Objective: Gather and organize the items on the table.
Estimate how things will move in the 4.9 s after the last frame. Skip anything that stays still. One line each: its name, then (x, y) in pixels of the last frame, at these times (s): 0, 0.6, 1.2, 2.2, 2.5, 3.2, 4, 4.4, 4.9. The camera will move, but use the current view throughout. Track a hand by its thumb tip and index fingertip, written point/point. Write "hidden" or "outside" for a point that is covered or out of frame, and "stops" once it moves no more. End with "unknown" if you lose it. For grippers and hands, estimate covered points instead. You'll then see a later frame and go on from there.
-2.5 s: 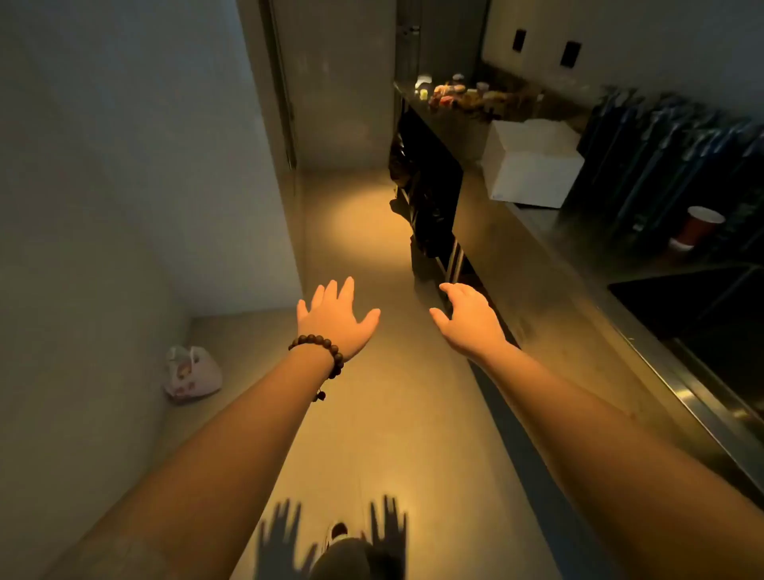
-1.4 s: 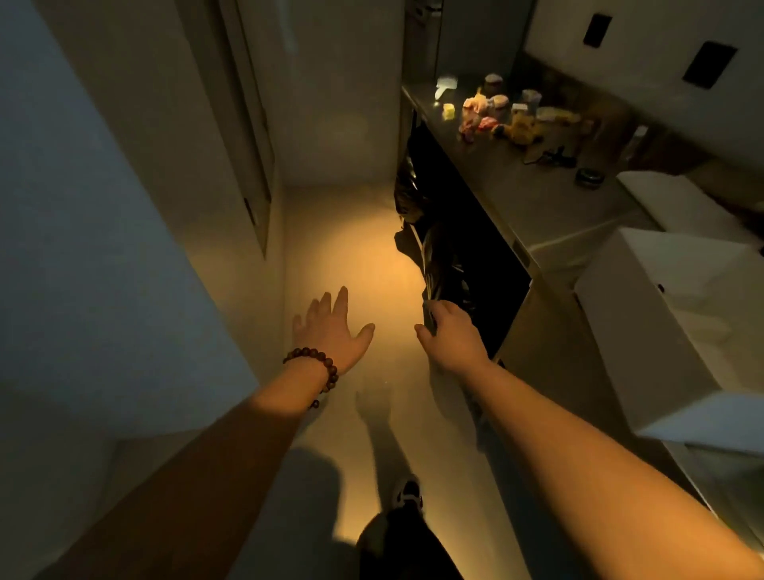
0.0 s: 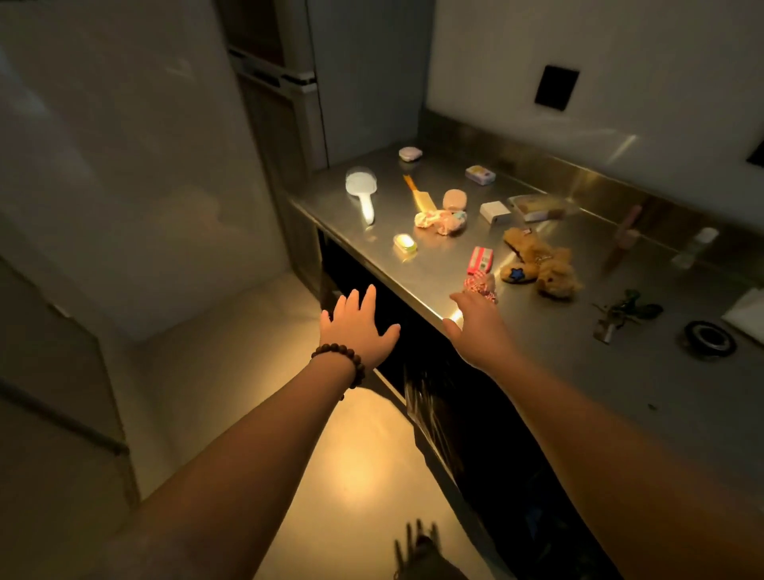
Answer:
brown teddy bear: (540, 263) (540, 263) (540, 263) (543, 254) (557, 244) (569, 232) (562, 218) stops
light blue hairbrush: (363, 193) (363, 193) (363, 193) (363, 193) (363, 193) (363, 193) (363, 193) (367, 190) (424, 183)
yellow comb: (420, 196) (420, 196) (420, 196) (420, 196) (420, 196) (420, 196) (420, 196) (413, 182) (452, 172)
pink oval case: (455, 200) (455, 200) (455, 200) (455, 200) (455, 200) (455, 200) (455, 200) (454, 195) (497, 200)
pink scrunchie with white plush face: (441, 221) (441, 221) (441, 221) (474, 223) (495, 226) (508, 218) (549, 254) stops
red checkered scrunchie with bear face: (481, 285) (481, 285) (481, 285) hidden hidden (514, 256) (529, 254) stops
red and white small pack: (480, 259) (480, 259) (480, 259) (491, 242) (507, 235) (523, 224) (516, 201) stops
small clear yellow container: (406, 245) hidden hidden (453, 238) (478, 234) (479, 229) (481, 223) (481, 223) hidden
white charger cube: (494, 212) (494, 212) (494, 212) (492, 207) (506, 208) (520, 195) (529, 185) stops
left hand: (395, 320)/(371, 282) (439, 230)/(430, 201) (421, 234)/(421, 200) (465, 240)/(472, 207) (492, 234)/(494, 207) (506, 210)/(503, 196) (396, 197)/(379, 172) (389, 190)/(371, 171) (441, 182)/(432, 167)
right hand: (445, 318)/(452, 296) (472, 243)/(483, 230) (455, 257)/(486, 234) (482, 241)/(513, 228) (502, 234)/(526, 221) (520, 219)/(535, 217) (418, 195)/(427, 181) (410, 195)/(415, 179) (457, 194)/(466, 183)

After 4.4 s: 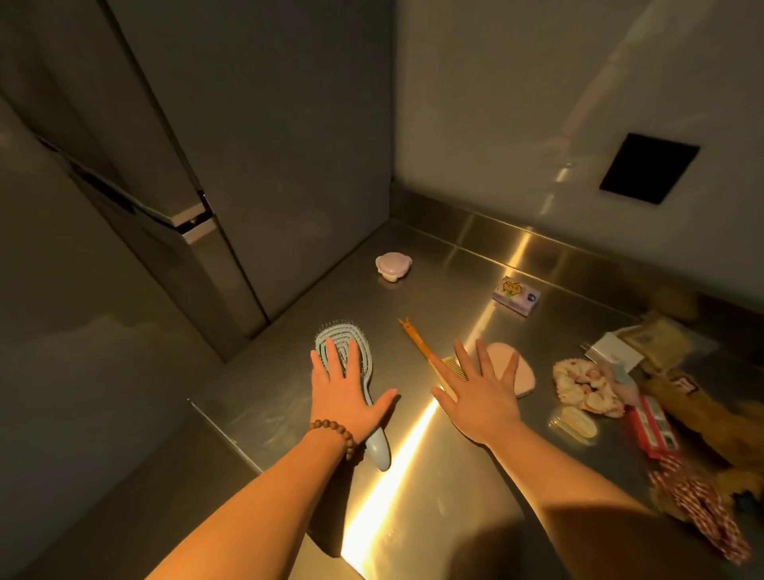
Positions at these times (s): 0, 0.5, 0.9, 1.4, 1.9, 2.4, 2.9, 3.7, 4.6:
light blue hairbrush: (351, 373) (441, 337) (503, 318) (512, 315) (510, 302) (554, 317) (587, 324) (604, 345) (600, 349)
yellow comb: (437, 362) (501, 335) (555, 315) (552, 270) (578, 271) (578, 271) (600, 340) (631, 437) (646, 408)
pink oval case: (509, 367) (579, 363) (619, 360) (626, 360) (626, 360) (626, 360) (654, 373) hidden (669, 378)
purple cartoon tissue pack: (517, 295) (517, 295) (517, 295) (563, 294) (659, 333) stops
small lilac round case: (393, 264) (393, 264) (393, 264) (393, 264) (392, 263) (480, 287) (547, 303) (559, 300) (557, 306)
left hand: (396, 386)/(351, 340) (482, 349)/(449, 305) (546, 327)/(515, 288) (472, 291)/(461, 267) (427, 285)/(409, 252) (507, 303)/(501, 279) (572, 324)/(571, 296) (608, 342)/(598, 300) outside
right hand: (434, 383)/(434, 345) (509, 357)/(512, 328) (551, 352)/(562, 335) (514, 308)/(533, 282) (486, 305)/(488, 285) (531, 318)/(537, 296) (569, 331)/(584, 299) (627, 347)/(655, 318) outside

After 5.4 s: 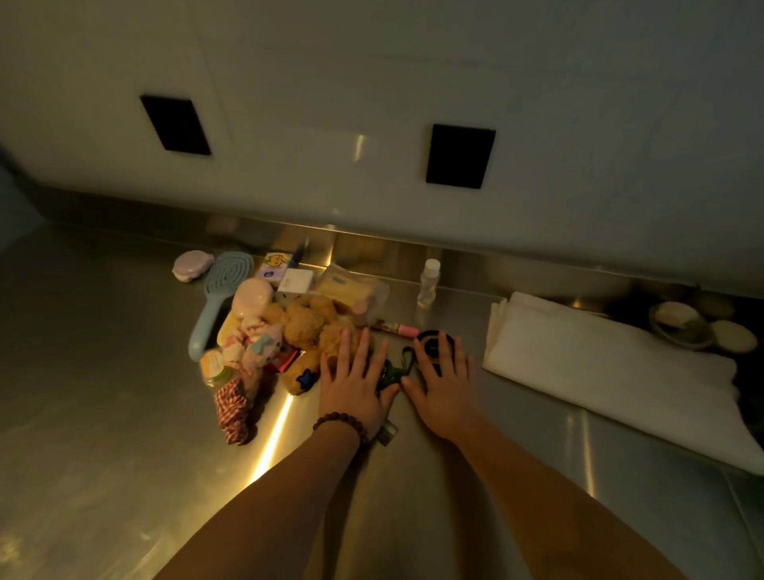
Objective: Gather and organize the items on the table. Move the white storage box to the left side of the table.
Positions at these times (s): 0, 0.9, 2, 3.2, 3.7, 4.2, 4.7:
bunch of keys: (392, 377) (387, 341) (381, 353) stops
black tape roll: (434, 347) (411, 307) stops
left hand: (397, 379)/(381, 337) (396, 338)/(380, 300) (489, 480)/(440, 409) outside outside outside outside
right hand: (404, 373)/(418, 336) (397, 325)/(402, 296) (534, 463)/(547, 409) unknown

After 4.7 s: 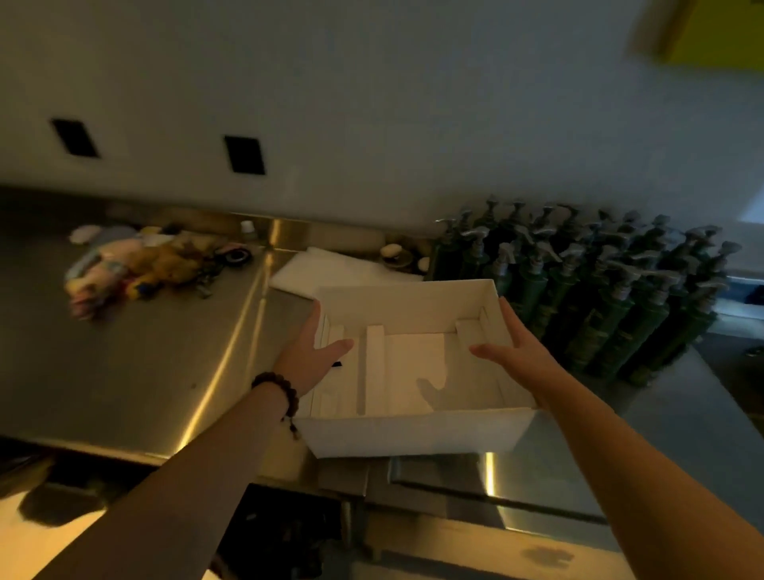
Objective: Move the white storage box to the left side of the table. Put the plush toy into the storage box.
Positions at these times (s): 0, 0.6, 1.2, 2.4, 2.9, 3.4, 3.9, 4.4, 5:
white storage box: (412, 368) (106, 365) outside outside outside stops
brown teddy bear: (161, 263) (161, 263) (161, 263) (161, 263) (161, 263) (161, 263) (154, 260) (182, 271) (93, 190)
left hand: (350, 335)/(316, 296) outside outside outside outside outside (96, 256)/(104, 226) (154, 267)/(165, 243) (57, 190)/(58, 166)
right hand: (465, 340)/(499, 290) (151, 323)/(167, 263) outside outside outside (21, 245)/(35, 216) (129, 260)/(140, 237) (173, 270)/(175, 253) (79, 187)/(82, 169)

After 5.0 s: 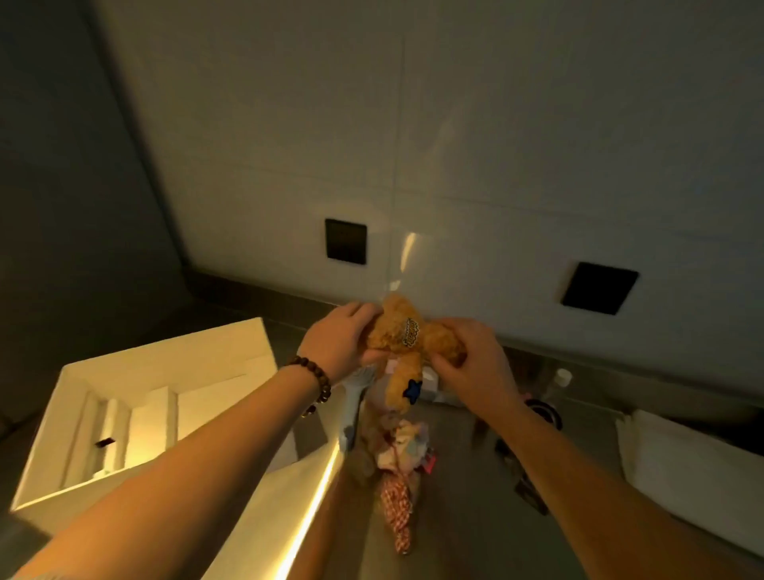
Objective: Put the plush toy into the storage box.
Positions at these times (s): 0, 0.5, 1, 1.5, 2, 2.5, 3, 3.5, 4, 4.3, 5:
brown teddy bear: (406, 337) (211, 345) (176, 382) (180, 382) (201, 407) (198, 418) stops
pink scrunchie with white plush face: (406, 445) (406, 445) (406, 445) (406, 445) (406, 445) (406, 445) (406, 445) (406, 445) (406, 445) (406, 445) (408, 422)
left hand: (395, 354)/(383, 309) (189, 377)/(179, 362) (174, 409)/(187, 347) (198, 397)/(185, 364) (194, 417)/(200, 393) (188, 428)/(205, 402) (213, 447)/(210, 382) (220, 419)/(212, 368) (286, 361)/(283, 321) (374, 406)/(369, 362) (407, 440)/(406, 406)
right hand: (429, 354)/(432, 325) (241, 339)/(230, 317) (200, 341)/(173, 336) (172, 383)/(205, 344) (204, 406)/(203, 387) (226, 403)/(224, 414) (194, 435)/(192, 374) (195, 414)/(197, 364) (330, 362)/(333, 333) (405, 413)/(415, 385) (399, 433)/(410, 401)

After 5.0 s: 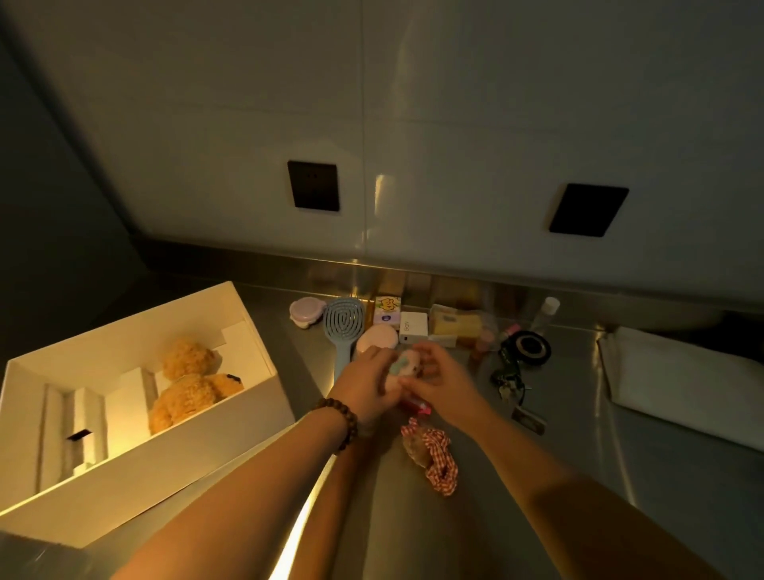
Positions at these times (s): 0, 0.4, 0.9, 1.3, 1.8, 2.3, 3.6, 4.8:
brown teddy bear: (191, 389) (191, 389) (191, 389) (191, 389) (191, 389) (191, 389) (165, 401) (161, 420)
pink scrunchie with white plush face: (402, 368) (379, 366) (240, 292) (129, 326) (137, 344) (142, 340) (229, 395) (202, 396)
red checkered scrunchie with bear face: (432, 453) (428, 453) (287, 329) (205, 328) (214, 355) (188, 357) stops
left hand: (406, 386)/(401, 354) (386, 388)/(377, 356) (237, 312)/(225, 283) (121, 338)/(108, 315) (129, 346)/(114, 326) (128, 339)/(117, 316) (206, 405)/(193, 351) (198, 350)/(181, 305)
right hand: (398, 381)/(406, 348) (410, 469)/(407, 422) (253, 328)/(258, 302) (188, 325)/(187, 302) (206, 345)/(219, 341) (162, 337)/(165, 309) (241, 390)/(234, 379) (207, 349)/(193, 330)

